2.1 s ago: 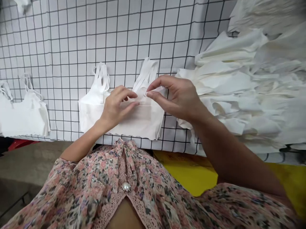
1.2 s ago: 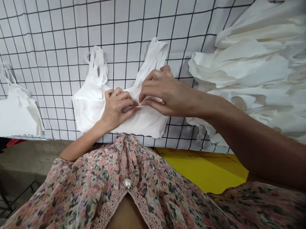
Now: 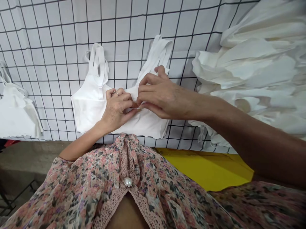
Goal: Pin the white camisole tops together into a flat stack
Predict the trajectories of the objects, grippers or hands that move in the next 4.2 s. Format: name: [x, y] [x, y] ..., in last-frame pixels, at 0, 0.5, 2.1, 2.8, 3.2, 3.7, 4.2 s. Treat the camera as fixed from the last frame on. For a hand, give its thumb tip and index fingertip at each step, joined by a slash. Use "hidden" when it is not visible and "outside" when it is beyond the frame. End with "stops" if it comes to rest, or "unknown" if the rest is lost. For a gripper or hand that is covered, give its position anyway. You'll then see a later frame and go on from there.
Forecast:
left hand: [140, 107]/[135, 110] [141, 107]/[134, 108] [95, 106]/[83, 81] unknown
right hand: [140, 102]/[138, 107] [139, 81]/[142, 77] [262, 47]/[266, 39] unknown

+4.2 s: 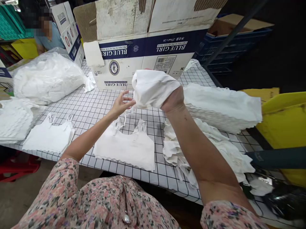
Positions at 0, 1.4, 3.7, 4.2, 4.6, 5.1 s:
white camisole top: [153, 88] [149, 102] [154, 79] [135, 108] [127, 121] [128, 140]
left hand: [138, 102]/[130, 93] [146, 89]/[144, 90] [106, 73]/[103, 71] unknown
right hand: [160, 78]/[144, 76] [169, 65]/[167, 82] [187, 67]/[198, 54] unknown

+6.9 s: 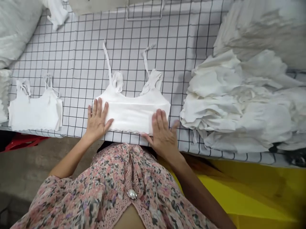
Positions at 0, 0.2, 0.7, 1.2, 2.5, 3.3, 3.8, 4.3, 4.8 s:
left hand: [112, 121]/[108, 103] [99, 94]/[99, 84] [104, 57]/[100, 50] [124, 80]/[121, 83] [113, 105]/[112, 107] [115, 110]/[114, 112] [114, 110]/[113, 112] [114, 110]/[114, 114] [114, 111]/[115, 114]
right hand: [142, 131]/[153, 113] [155, 121]/[164, 100] [141, 110]/[138, 105] [124, 81]/[124, 71] [116, 103]/[117, 105] [114, 107]/[116, 109] [113, 111]/[115, 111] [119, 111]/[119, 114] [118, 110]/[121, 116]

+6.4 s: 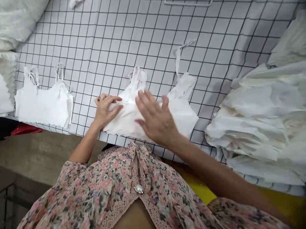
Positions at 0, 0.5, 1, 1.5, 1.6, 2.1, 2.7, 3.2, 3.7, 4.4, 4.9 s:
white camisole top: [147, 118] [147, 118] [147, 118] [147, 118] [148, 118] [156, 121] [155, 123] [157, 127] [151, 122] [148, 122] [147, 122]
left hand: [122, 104]/[119, 100] [119, 121]/[114, 101] [154, 72]/[167, 71] [176, 66]/[175, 70] [171, 68]/[174, 71] [191, 92]/[179, 101] [161, 113]/[153, 114] [179, 120]/[162, 114] [153, 111]/[151, 107] [158, 114]/[154, 117] [160, 115]/[155, 118]
right hand: [137, 114]/[135, 95] [165, 135]/[174, 117] [198, 52]/[198, 64] [176, 75]/[176, 78] [176, 75]/[173, 82] [189, 79]/[175, 80] [200, 78]/[186, 76] [165, 115]/[158, 109] [175, 105]/[174, 108] [164, 116]/[162, 117] [164, 116]/[162, 118]

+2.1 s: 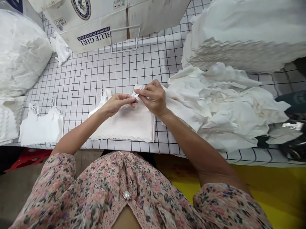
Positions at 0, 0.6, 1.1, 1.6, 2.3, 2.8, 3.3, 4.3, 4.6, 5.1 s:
left hand: [136, 98]/[134, 105] [122, 115]/[121, 118] [129, 116]/[124, 116] [127, 117]/[124, 115] [131, 119]/[130, 122] [132, 119]/[130, 122] [131, 120]/[130, 123] [130, 117]/[128, 118] [127, 116]/[126, 112] [115, 128]/[111, 112]
right hand: [138, 91]/[132, 94] [146, 89]/[140, 90] [125, 116]/[122, 113] [132, 108]/[134, 111] [131, 118]/[132, 120] [132, 119]/[133, 121] [135, 118]/[134, 123] unknown

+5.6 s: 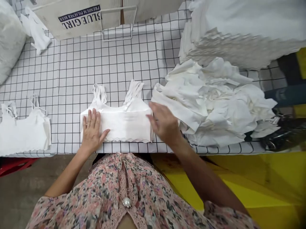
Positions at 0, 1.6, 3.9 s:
white camisole top: hidden outside [127, 57]
left hand: [109, 130]/[99, 112] [238, 21]/outside outside/[60, 41]

